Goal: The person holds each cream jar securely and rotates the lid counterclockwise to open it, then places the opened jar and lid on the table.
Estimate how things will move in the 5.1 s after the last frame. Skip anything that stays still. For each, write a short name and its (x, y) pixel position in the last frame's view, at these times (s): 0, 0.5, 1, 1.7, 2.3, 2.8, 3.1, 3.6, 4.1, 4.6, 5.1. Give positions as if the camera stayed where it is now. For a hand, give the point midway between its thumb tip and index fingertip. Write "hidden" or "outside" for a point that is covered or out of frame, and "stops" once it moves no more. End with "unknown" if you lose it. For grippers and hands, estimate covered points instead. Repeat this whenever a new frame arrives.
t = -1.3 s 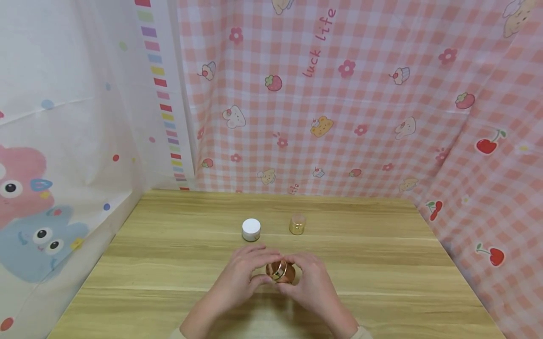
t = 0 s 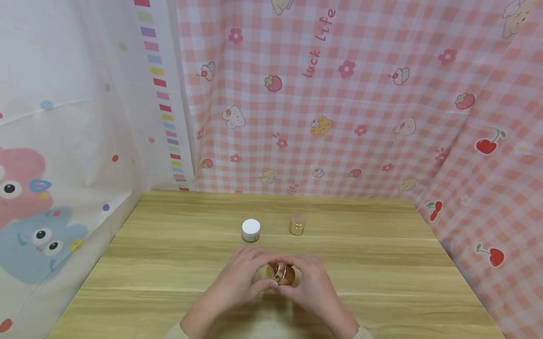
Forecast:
gold cream jar with yellowish cream: (287, 274) (287, 274) (287, 274) (287, 274) (286, 273) (287, 274) (284, 274) (283, 272) (285, 271) (288, 270) (319, 267)
gold lid with cream-white lining: (277, 271) (278, 272) (277, 273) (274, 270) (271, 268) (271, 266) (271, 259) (269, 254) (268, 254) (270, 256) (287, 255)
left hand: (278, 267) (278, 270) (277, 269) (275, 266) (273, 265) (274, 262) (273, 256) (270, 252) (270, 250) (271, 253) (287, 254)
right hand: (274, 269) (275, 269) (274, 269) (277, 270) (277, 271) (277, 271) (277, 272) (276, 269) (277, 268) (280, 268) (310, 265)

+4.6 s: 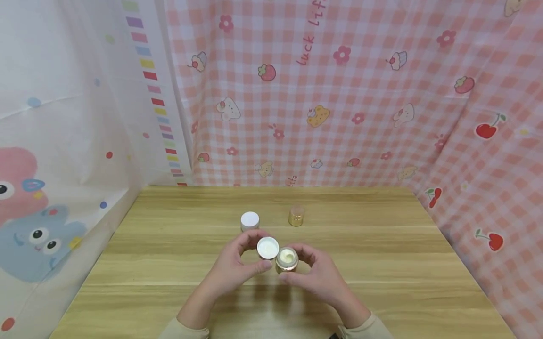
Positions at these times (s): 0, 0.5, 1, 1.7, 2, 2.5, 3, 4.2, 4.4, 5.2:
gold cream jar with yellowish cream: (287, 261) (319, 257) (350, 243) (347, 238) (348, 236) stops
gold lid with cream-white lining: (268, 248) (286, 246) (309, 238) (323, 236) (325, 232) (326, 227) stops
left hand: (270, 245) (286, 245) (309, 238) (319, 235) (320, 232) (318, 226) (324, 248) (239, 243) (244, 243) (258, 243)
right hand: (279, 259) (310, 255) (339, 241) (340, 237) (341, 235) (343, 232) (346, 232) (312, 226) (302, 223) (293, 215)

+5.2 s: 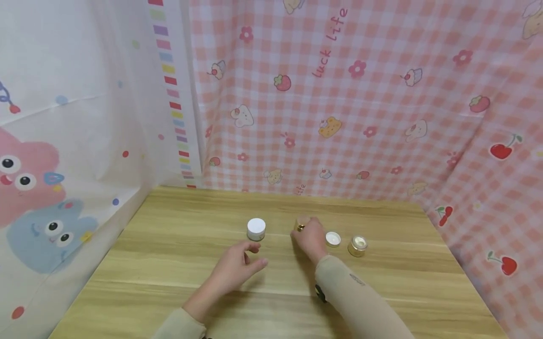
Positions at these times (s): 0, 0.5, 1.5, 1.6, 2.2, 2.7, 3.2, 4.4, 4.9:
gold cream jar with white top: (300, 229) (300, 228) (293, 262) (294, 264) (293, 274) (292, 274) (293, 268) stops
rose-gold lid with white lining: (303, 221) (301, 222) (291, 253) (288, 256) (282, 268) (282, 268) (283, 262) (286, 263) (287, 263)
left hand: (263, 250) (264, 250) (280, 248) (282, 251) (285, 264) (285, 263) (286, 259) stops
right hand: (299, 224) (298, 224) (284, 256) (281, 259) (277, 268) (279, 268) (279, 260) stops

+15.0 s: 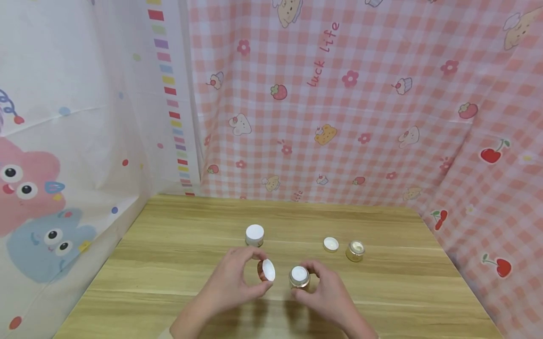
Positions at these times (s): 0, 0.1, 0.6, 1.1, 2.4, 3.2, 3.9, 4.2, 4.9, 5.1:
gold cream jar with white top: (300, 278) (300, 277) (308, 267) (307, 260) (304, 244) stops
rose-gold lid with white lining: (266, 270) (267, 270) (277, 265) (286, 259) (284, 247) (284, 242) stops
left hand: (268, 268) (269, 268) (279, 261) (287, 254) (283, 243) (283, 239) (252, 261) (243, 255) (241, 249) (240, 247)
right hand: (292, 275) (294, 274) (302, 264) (301, 258) (299, 243) (302, 235) (283, 264) (268, 258) (260, 243) (257, 240)

